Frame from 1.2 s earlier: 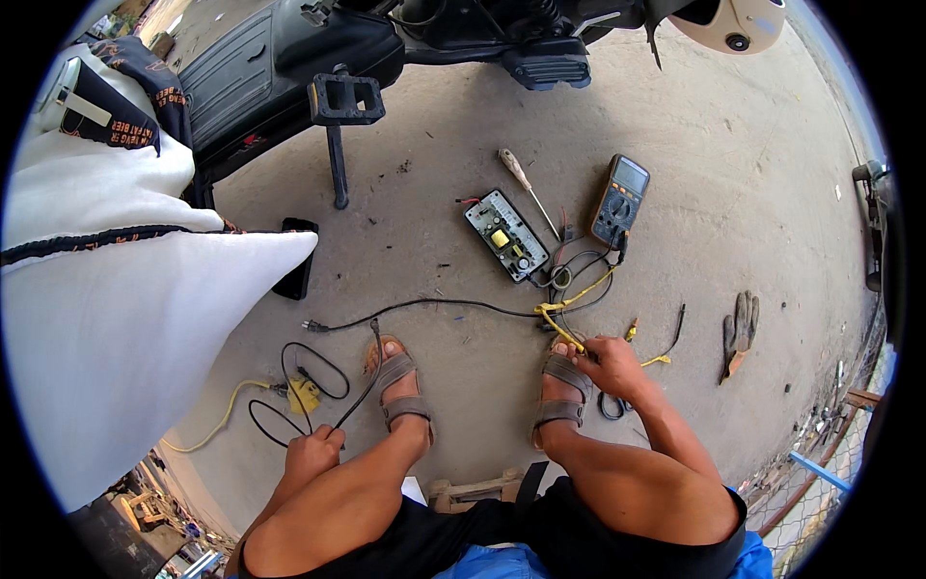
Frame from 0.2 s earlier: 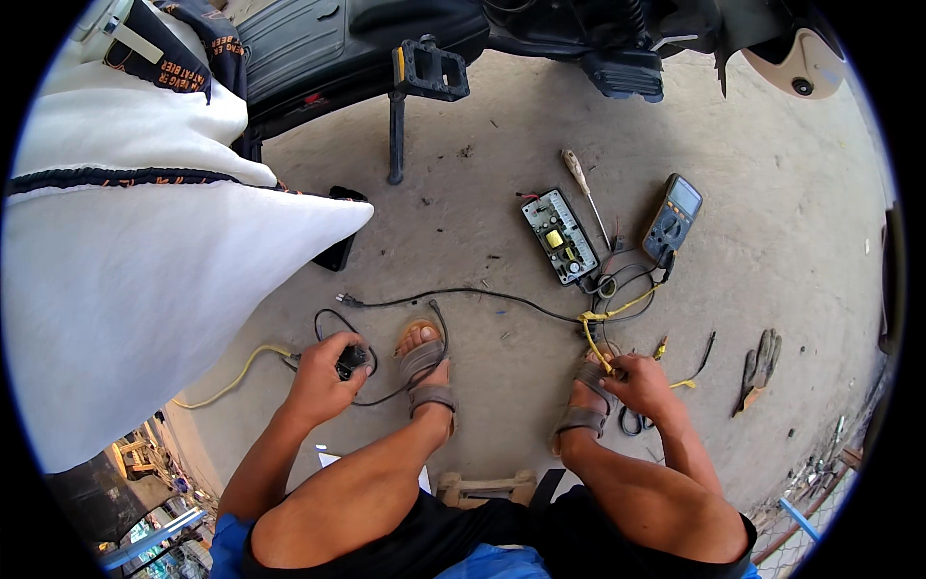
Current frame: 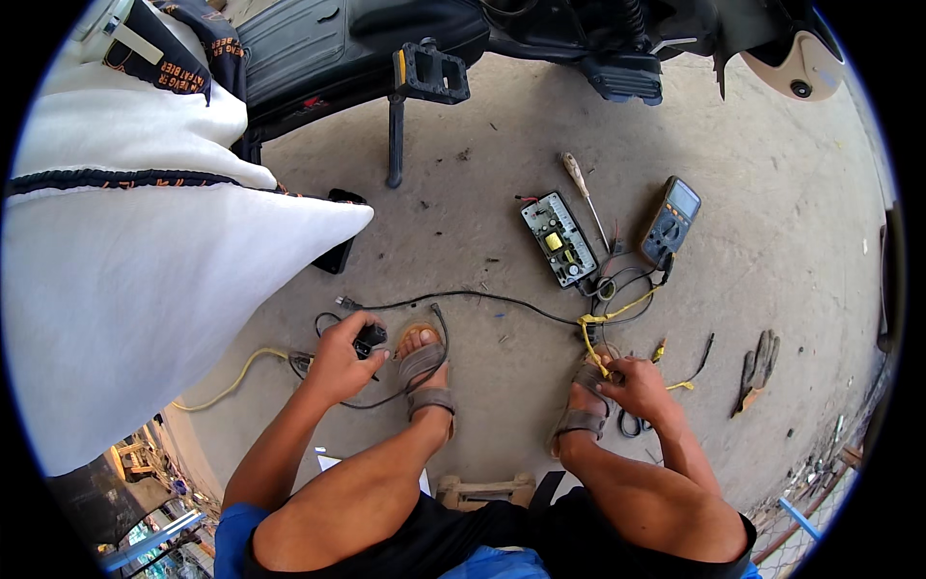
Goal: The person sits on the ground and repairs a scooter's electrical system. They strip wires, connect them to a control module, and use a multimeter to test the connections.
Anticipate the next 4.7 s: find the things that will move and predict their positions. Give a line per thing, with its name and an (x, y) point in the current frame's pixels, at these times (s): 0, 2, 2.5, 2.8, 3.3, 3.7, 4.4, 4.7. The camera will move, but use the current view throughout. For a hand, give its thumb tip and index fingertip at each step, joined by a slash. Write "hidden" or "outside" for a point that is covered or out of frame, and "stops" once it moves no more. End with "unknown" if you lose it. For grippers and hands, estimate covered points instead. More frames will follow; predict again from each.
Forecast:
black power cable: (379, 402) (375, 450) (427, 447) (447, 378) (481, 347) (483, 344) (467, 333) (464, 339)
right hand: (602, 389)/(608, 371) (450, 340)/(430, 392) (459, 324)/(444, 345) (445, 382)/(453, 384) (478, 377)/(470, 375) (546, 318)/(499, 281) (515, 254)/(501, 264) (503, 260)/(488, 272)

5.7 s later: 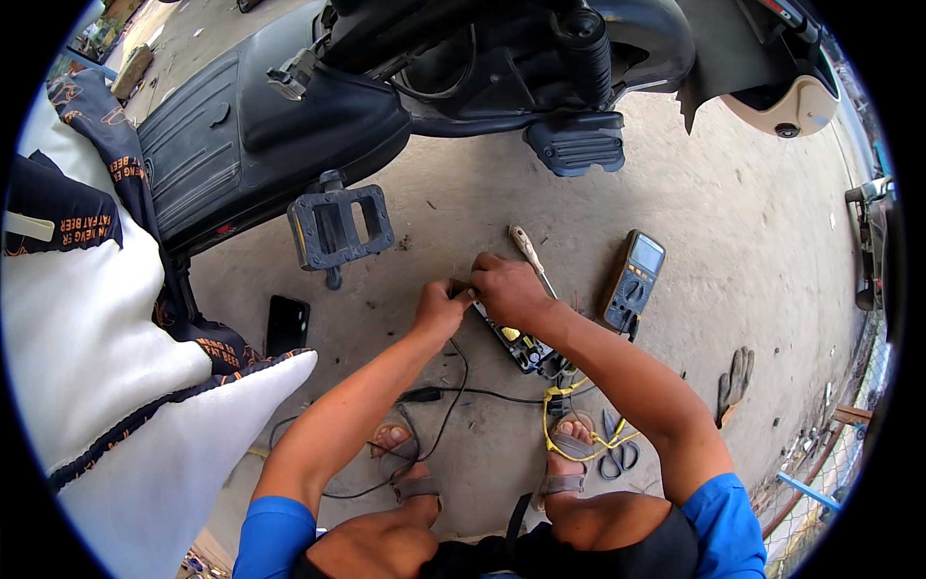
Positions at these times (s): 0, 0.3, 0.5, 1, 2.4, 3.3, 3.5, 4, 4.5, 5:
black-handled scissors: (613, 446) (613, 446) (613, 446) (613, 446) (613, 446) (613, 446) (620, 443) (658, 493) (615, 335) (547, 304)
left hand: (477, 287)/(471, 297) (476, 286)/(461, 293) (456, 288)/(446, 294) (437, 286)/(433, 288) (483, 287)/(482, 281) (483, 270)/(480, 265) (486, 269)/(481, 263) (500, 272)/(495, 266) stops
right hand: (483, 294)/(480, 289) (483, 294)/(480, 287) (486, 288)/(483, 283) (499, 278)/(500, 275) (494, 269)/(504, 265) (637, 458)/(642, 462) (612, 471)/(626, 458) (652, 504)/(661, 496) (612, 356)/(627, 341) (552, 322)/(569, 315)

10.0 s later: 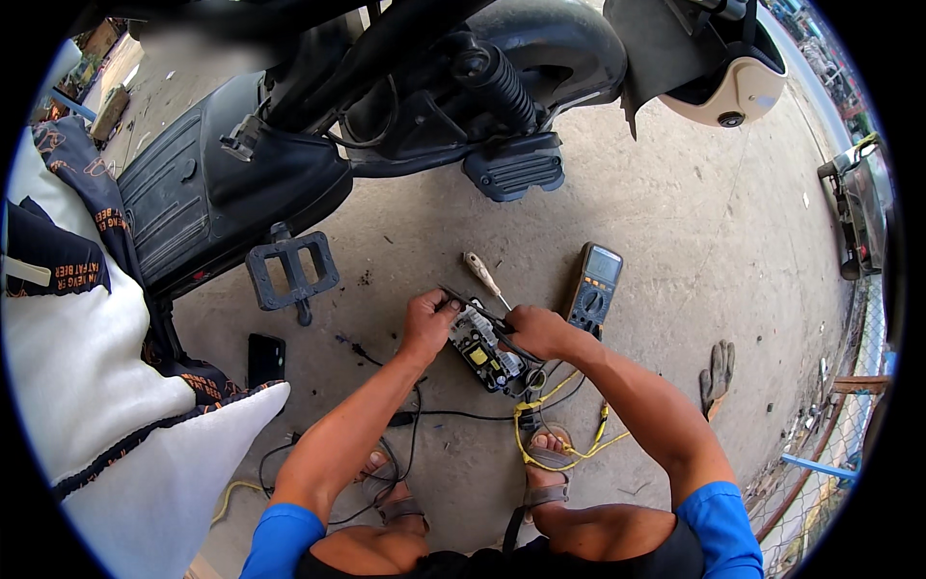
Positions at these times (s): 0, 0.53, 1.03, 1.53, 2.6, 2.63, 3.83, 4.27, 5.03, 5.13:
black-handled scissors: (493, 321) (498, 315) (501, 311) (500, 301) (506, 326) (505, 326) (496, 309) stops
right hand: (503, 340)/(518, 338) (505, 342)/(516, 346) (509, 336)/(518, 340) (510, 314)/(507, 333) (510, 342)/(528, 337) (509, 342)/(527, 335) (516, 329)/(524, 316) stops

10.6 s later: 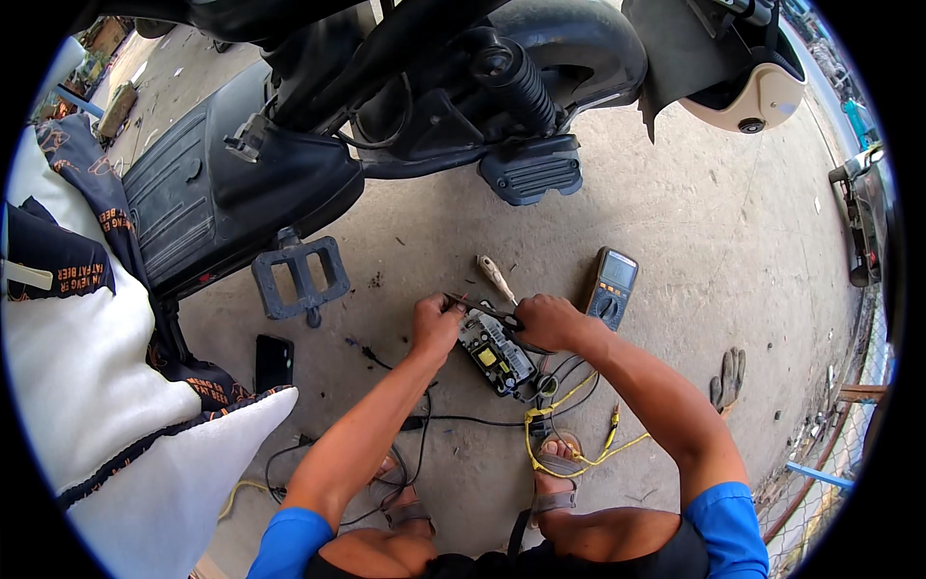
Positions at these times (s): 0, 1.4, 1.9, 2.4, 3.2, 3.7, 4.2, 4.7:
black-handled scissors: (503, 317) (508, 310) (509, 307) (509, 305) (642, 322) (669, 362) stops
left hand: (460, 305)/(462, 309) (460, 305)/(462, 308) (463, 305)/(462, 308) (464, 305)/(462, 306) (460, 303)/(460, 293) (458, 304)/(459, 289) (459, 306)/(454, 293) (445, 308)/(443, 300)
right hand: (517, 334)/(529, 325) (518, 339)/(528, 336) (520, 329)/(525, 338) (518, 320)/(519, 334) (629, 342)/(638, 350) (668, 369)/(678, 368) (476, 315)/(474, 298) (457, 303)/(469, 295)

